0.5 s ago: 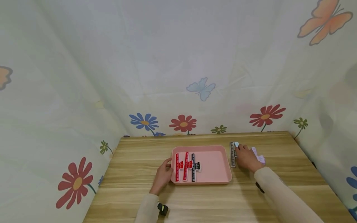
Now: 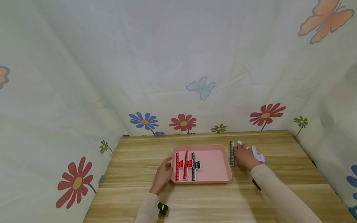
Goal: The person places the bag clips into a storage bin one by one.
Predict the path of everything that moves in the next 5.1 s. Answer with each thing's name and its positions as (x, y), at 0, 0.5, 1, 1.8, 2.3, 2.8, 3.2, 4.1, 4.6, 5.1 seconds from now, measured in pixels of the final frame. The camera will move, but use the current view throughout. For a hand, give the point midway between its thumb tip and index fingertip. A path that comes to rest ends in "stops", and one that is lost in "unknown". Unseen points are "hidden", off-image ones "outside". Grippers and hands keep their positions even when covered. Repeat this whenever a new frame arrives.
grey bag clip: (233, 153) (232, 153) (231, 152) (233, 151) (230, 151) (223, 154) (219, 158) (210, 165) (205, 166) (202, 166)
right hand: (231, 150) (229, 151) (229, 149) (231, 147) (228, 148) (221, 151) (216, 155) (208, 162) (203, 164) (199, 163)

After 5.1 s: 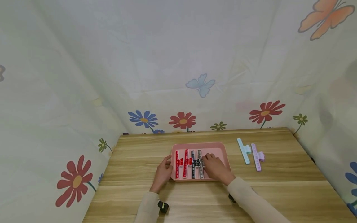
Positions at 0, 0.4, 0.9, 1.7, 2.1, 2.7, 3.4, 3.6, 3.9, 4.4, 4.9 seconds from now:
right hand: (199, 161) (197, 161) (200, 160) (209, 157) (216, 153) (225, 149) (233, 148) (235, 147) (236, 146) stops

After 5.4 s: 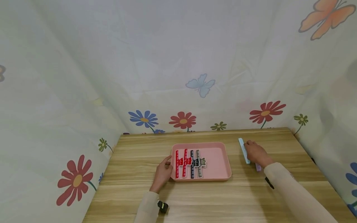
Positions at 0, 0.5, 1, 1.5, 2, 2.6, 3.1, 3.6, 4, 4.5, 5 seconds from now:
light blue bag clip: (245, 151) (244, 151) (244, 151) (243, 151) (241, 151) (239, 151) (234, 150) (228, 152) (221, 154) (214, 157) (211, 162)
right hand: (241, 148) (241, 147) (242, 148) (241, 148) (239, 148) (236, 148) (232, 147) (226, 150) (219, 152) (212, 155) (209, 158)

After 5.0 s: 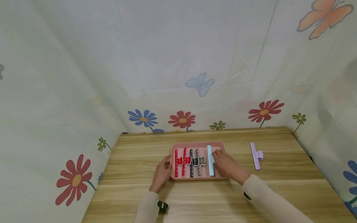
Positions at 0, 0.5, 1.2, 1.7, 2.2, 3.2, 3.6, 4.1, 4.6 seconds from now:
right hand: (209, 157) (207, 159) (203, 161) (202, 159) (204, 159) (226, 150) (236, 150) (247, 151) (255, 151)

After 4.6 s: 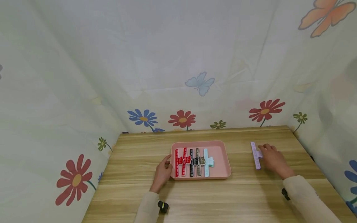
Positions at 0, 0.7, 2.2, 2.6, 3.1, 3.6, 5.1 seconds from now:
lavender bag clip: (257, 155) (257, 155) (255, 154) (252, 153) (247, 150) (240, 151) (219, 157)
right hand: (256, 151) (256, 152) (253, 152) (249, 151) (242, 148) (236, 148) (216, 154)

